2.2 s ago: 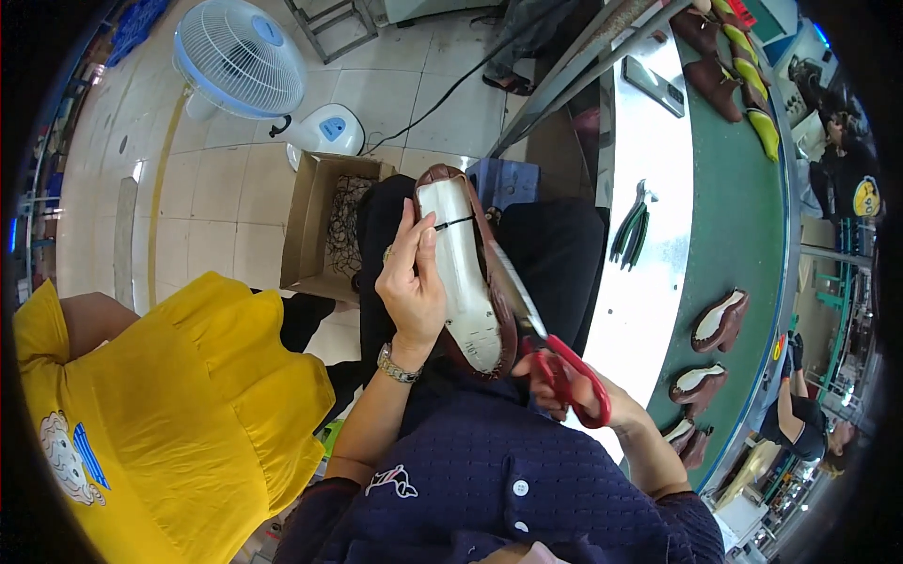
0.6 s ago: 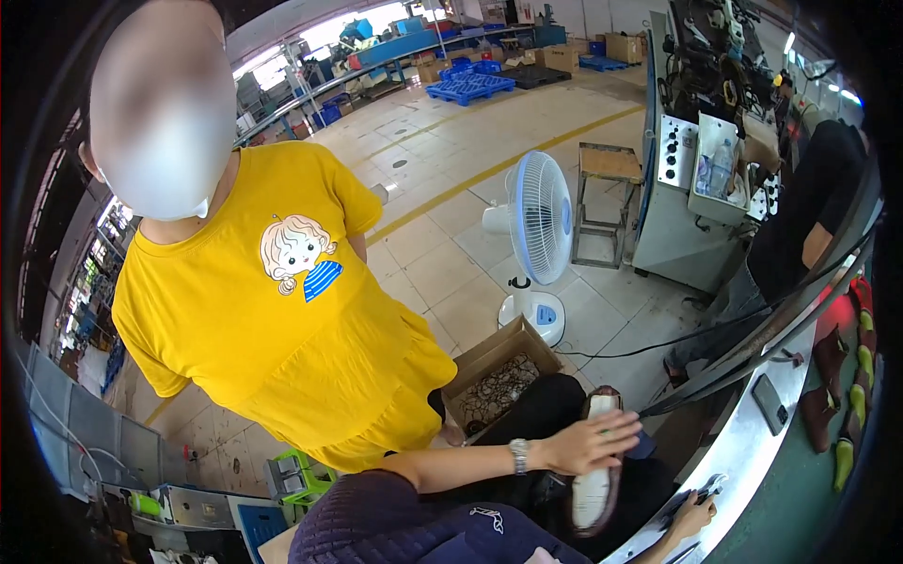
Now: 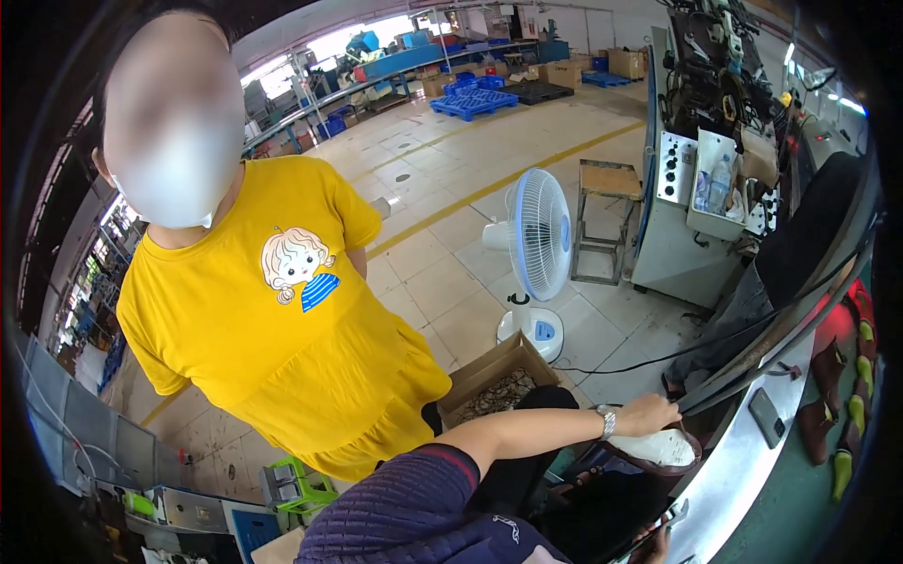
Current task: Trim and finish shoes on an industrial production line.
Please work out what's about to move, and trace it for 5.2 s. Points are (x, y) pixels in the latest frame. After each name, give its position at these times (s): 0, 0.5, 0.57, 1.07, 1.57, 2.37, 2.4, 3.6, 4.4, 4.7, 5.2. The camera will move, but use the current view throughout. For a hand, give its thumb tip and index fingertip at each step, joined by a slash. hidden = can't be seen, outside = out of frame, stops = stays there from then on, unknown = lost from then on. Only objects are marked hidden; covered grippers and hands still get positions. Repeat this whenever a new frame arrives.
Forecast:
brown leather shoe with white insole: (652, 446) (646, 434) (641, 436) (635, 449) (628, 441) (623, 439) (626, 440) (641, 446) (637, 444) (636, 441) (636, 436)
green-handled lasting pliers: (669, 520) (676, 492) (674, 488) (664, 485) (677, 452) (702, 471) (714, 463) (675, 481) (655, 449) (649, 437) (652, 430)
left hand: (674, 424)/(663, 418) (673, 415)/(659, 411) (670, 431)/(663, 416) (622, 472)/(658, 434) (627, 467)/(653, 437) (636, 477)/(672, 433) (632, 474)/(667, 432) (638, 446)/(645, 427) (610, 452)/(636, 429) (610, 459)/(633, 434) (595, 444)/(623, 411)
right hand: (666, 524)/(661, 517) (669, 491)/(687, 467) (668, 489)/(684, 464) (653, 491)/(670, 465) (671, 466)/(691, 428) (695, 474)/(716, 451) (703, 463)/(725, 441) (658, 491)/(674, 464) (645, 471)/(666, 433) (639, 468)/(663, 430) (631, 456)/(658, 418)

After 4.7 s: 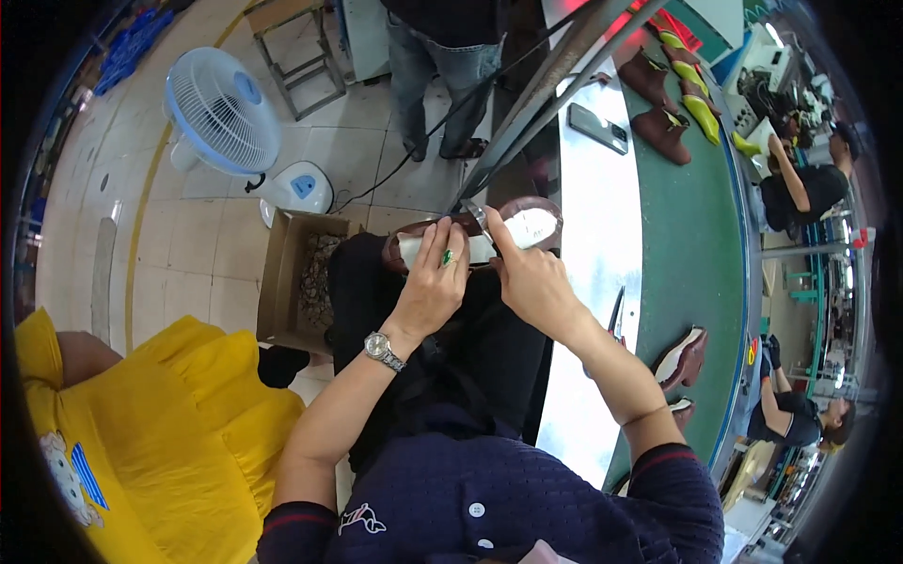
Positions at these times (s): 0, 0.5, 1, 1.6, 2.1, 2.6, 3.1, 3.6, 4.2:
brown leather shoe with white insole: (473, 237) (469, 232) (470, 227) (441, 308) (414, 316) (417, 317) (414, 317) (410, 323) (414, 314)
green-handled lasting pliers: (487, 230) (485, 221) (451, 227) (504, 303) (421, 339) (444, 338) (400, 259) (402, 288) (407, 290)
left hand: (460, 273)/(463, 234) (431, 270)/(432, 218) (423, 272)/(419, 218) (434, 348)/(377, 286) (393, 346)/(381, 322) (399, 300)/(397, 268) (407, 302)/(392, 265) (406, 308)/(392, 278) (417, 311)/(396, 272)
right hand: (501, 264)/(496, 209) (482, 261)/(480, 201) (454, 261)/(453, 197) (503, 322)/(497, 279) (457, 361)/(407, 321) (471, 361)/(426, 317) (427, 275)/(375, 242) (429, 302)/(376, 269) (430, 312)/(386, 273)

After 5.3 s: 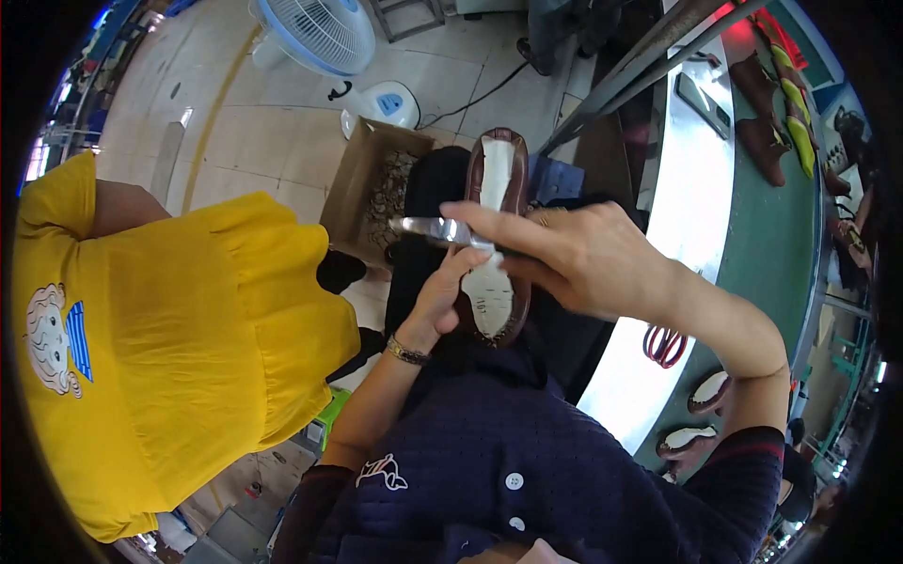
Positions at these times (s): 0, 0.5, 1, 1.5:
green-handled lasting pliers: (477, 240) (483, 255) (506, 292) (502, 340)
left hand: (478, 252)/(486, 238) (441, 261)/(490, 251) (509, 324)/(513, 298) (516, 327)/(514, 303)
right hand: (520, 271)/(468, 208) (541, 275)/(475, 231) (526, 307)/(457, 287) (532, 350)/(454, 361)

